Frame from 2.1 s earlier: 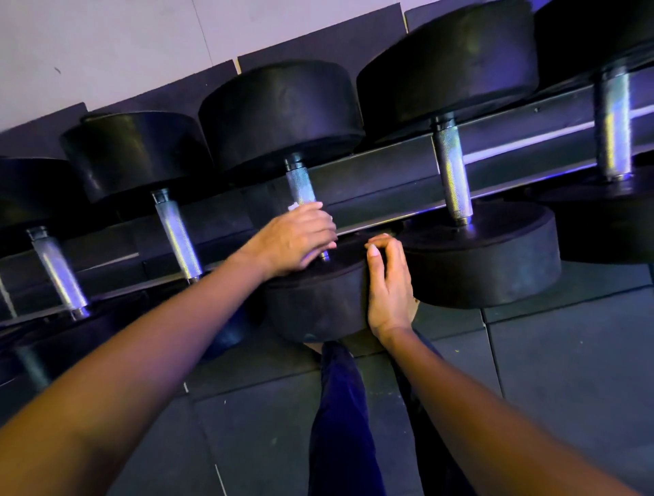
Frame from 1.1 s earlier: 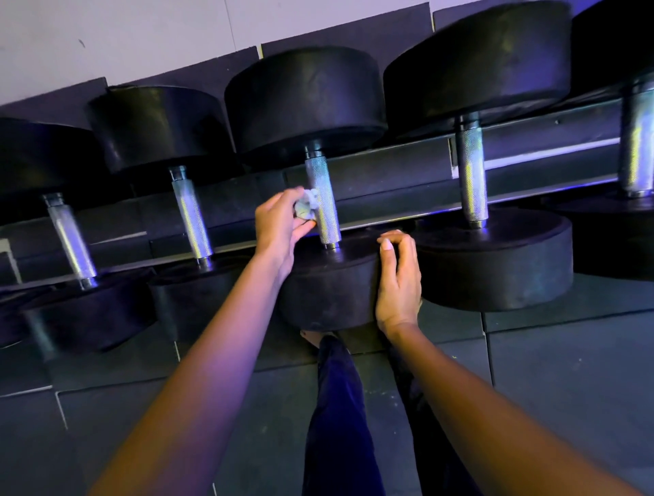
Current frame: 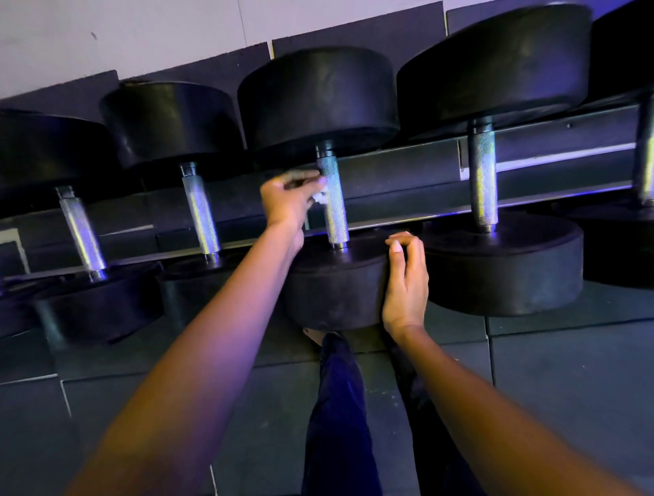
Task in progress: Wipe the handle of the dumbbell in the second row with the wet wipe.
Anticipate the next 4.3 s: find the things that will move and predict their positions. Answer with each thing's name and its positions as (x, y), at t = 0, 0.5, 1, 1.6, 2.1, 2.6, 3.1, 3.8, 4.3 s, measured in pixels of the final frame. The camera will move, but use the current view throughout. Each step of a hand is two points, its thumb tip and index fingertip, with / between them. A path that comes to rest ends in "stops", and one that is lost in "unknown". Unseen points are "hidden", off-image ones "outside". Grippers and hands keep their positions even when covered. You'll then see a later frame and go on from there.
white wet wipe: (320, 195) (324, 219) (327, 179) (347, 197) (324, 242) (338, 223) (490, 221) (507, 214) hidden
left hand: (325, 187)/(318, 179) (328, 220)/(323, 216) (338, 185)/(334, 182) (349, 201)/(346, 204) (332, 241)/(331, 231) (334, 225)/(337, 218) (483, 239)/(495, 222) (497, 222)/(496, 216) (522, 205)/(520, 206)
right hand: (398, 245)/(386, 249) (401, 244)/(386, 249) (400, 245)/(386, 249) (400, 245)/(385, 249) (397, 243)/(385, 251) (389, 270)/(385, 270) (530, 277)/(512, 279) (540, 234)/(528, 225) (582, 222)/(541, 229)

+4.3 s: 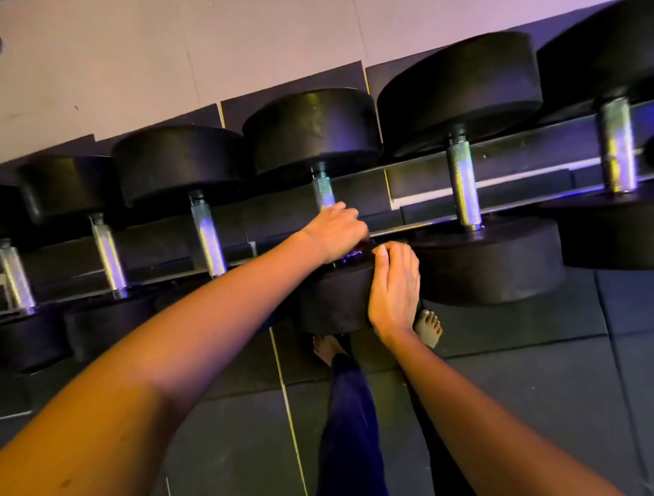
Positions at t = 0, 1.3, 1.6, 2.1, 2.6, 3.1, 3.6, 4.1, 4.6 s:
white wet wipe: hidden (326, 252) (303, 201) (323, 179) (310, 185) (311, 178) (315, 182) (331, 203) (320, 225)
left hand: (362, 235)/(370, 235) (318, 258)/(326, 245) (303, 209)/(302, 198) (330, 186)/(319, 182) (313, 186)/(309, 185) (345, 192)/(341, 175) (311, 188)/(308, 183) (328, 206)/(319, 203) (316, 233)/(316, 226)

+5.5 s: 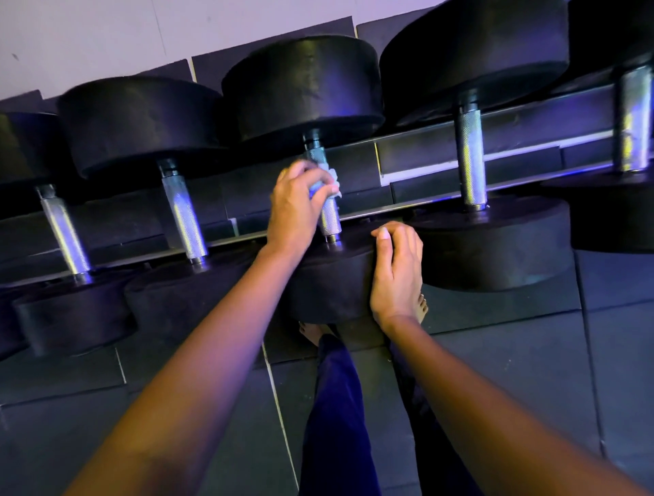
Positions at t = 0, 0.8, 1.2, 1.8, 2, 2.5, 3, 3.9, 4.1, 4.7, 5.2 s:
white wet wipe: (326, 185) (337, 196) (308, 205) (334, 193) (310, 170) (330, 177) (336, 192) (308, 189) (313, 216) (305, 167) (308, 180)
left hand: (336, 188)/(333, 189) (335, 217)/(335, 208) (320, 188)/(316, 189) (308, 186)/(325, 189) (307, 168)/(314, 167) (340, 219)/(343, 197) (337, 191)/(335, 186) (303, 174)/(312, 171) (309, 204)/(314, 210) (302, 179)/(314, 171) (323, 191)/(315, 181)

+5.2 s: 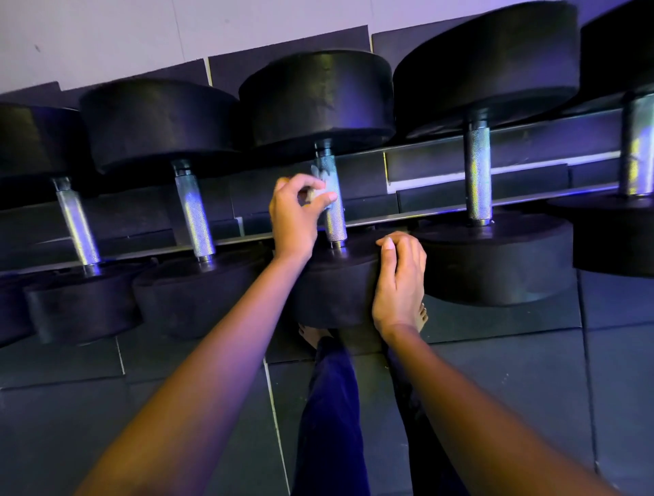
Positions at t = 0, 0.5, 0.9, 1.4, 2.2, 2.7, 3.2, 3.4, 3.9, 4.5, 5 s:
white wet wipe: (318, 186) (338, 178) (326, 183) (321, 214) (433, 219) (540, 189) (505, 184) (497, 203) (482, 219) (486, 205) (453, 211)
left hand: (332, 197)/(324, 187) (328, 183)/(333, 175) (323, 193)/(323, 182) (325, 227)/(318, 225) (436, 219)/(434, 223) (532, 196)/(542, 191) (509, 189)/(510, 182) (499, 216)/(486, 213) (466, 221)/(474, 222) (451, 224)/(472, 213) (448, 224)/(453, 213)
right hand: (393, 242)/(377, 248) (392, 240)/(376, 247) (390, 242)/(376, 247) (387, 240)/(378, 248) (487, 277)/(468, 278) (568, 223)/(544, 223) (545, 212)/(532, 209) (565, 210)/(526, 218) (573, 209)/(529, 217) stops

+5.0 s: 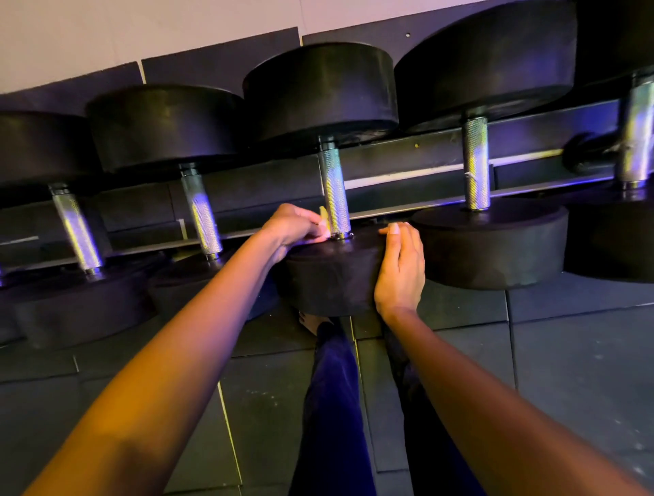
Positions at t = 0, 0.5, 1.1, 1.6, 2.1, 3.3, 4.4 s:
white wet wipe: (324, 224) (335, 153) (309, 155) (349, 146) (325, 147) (324, 190) (314, 193)
left hand: (319, 237)/(325, 226) (335, 163)/(328, 163) (318, 158)/(316, 158) (356, 173)/(347, 155) (337, 147)/(326, 153) (317, 181)/(328, 179) (308, 191)/(314, 182)

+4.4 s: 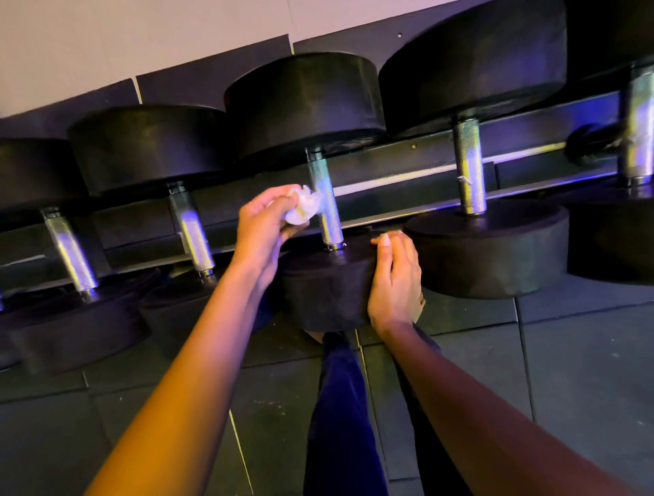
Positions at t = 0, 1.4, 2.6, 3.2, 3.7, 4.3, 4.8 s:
white wet wipe: (301, 206) (311, 200) (343, 198) (314, 205) (312, 211) (318, 195) (342, 211)
left hand: (296, 204)/(301, 194) (323, 198)/(317, 187) (343, 200)/(340, 199) (318, 206)/(314, 199) (311, 195)/(318, 198) (337, 198)/(327, 192) (342, 220)/(341, 222)

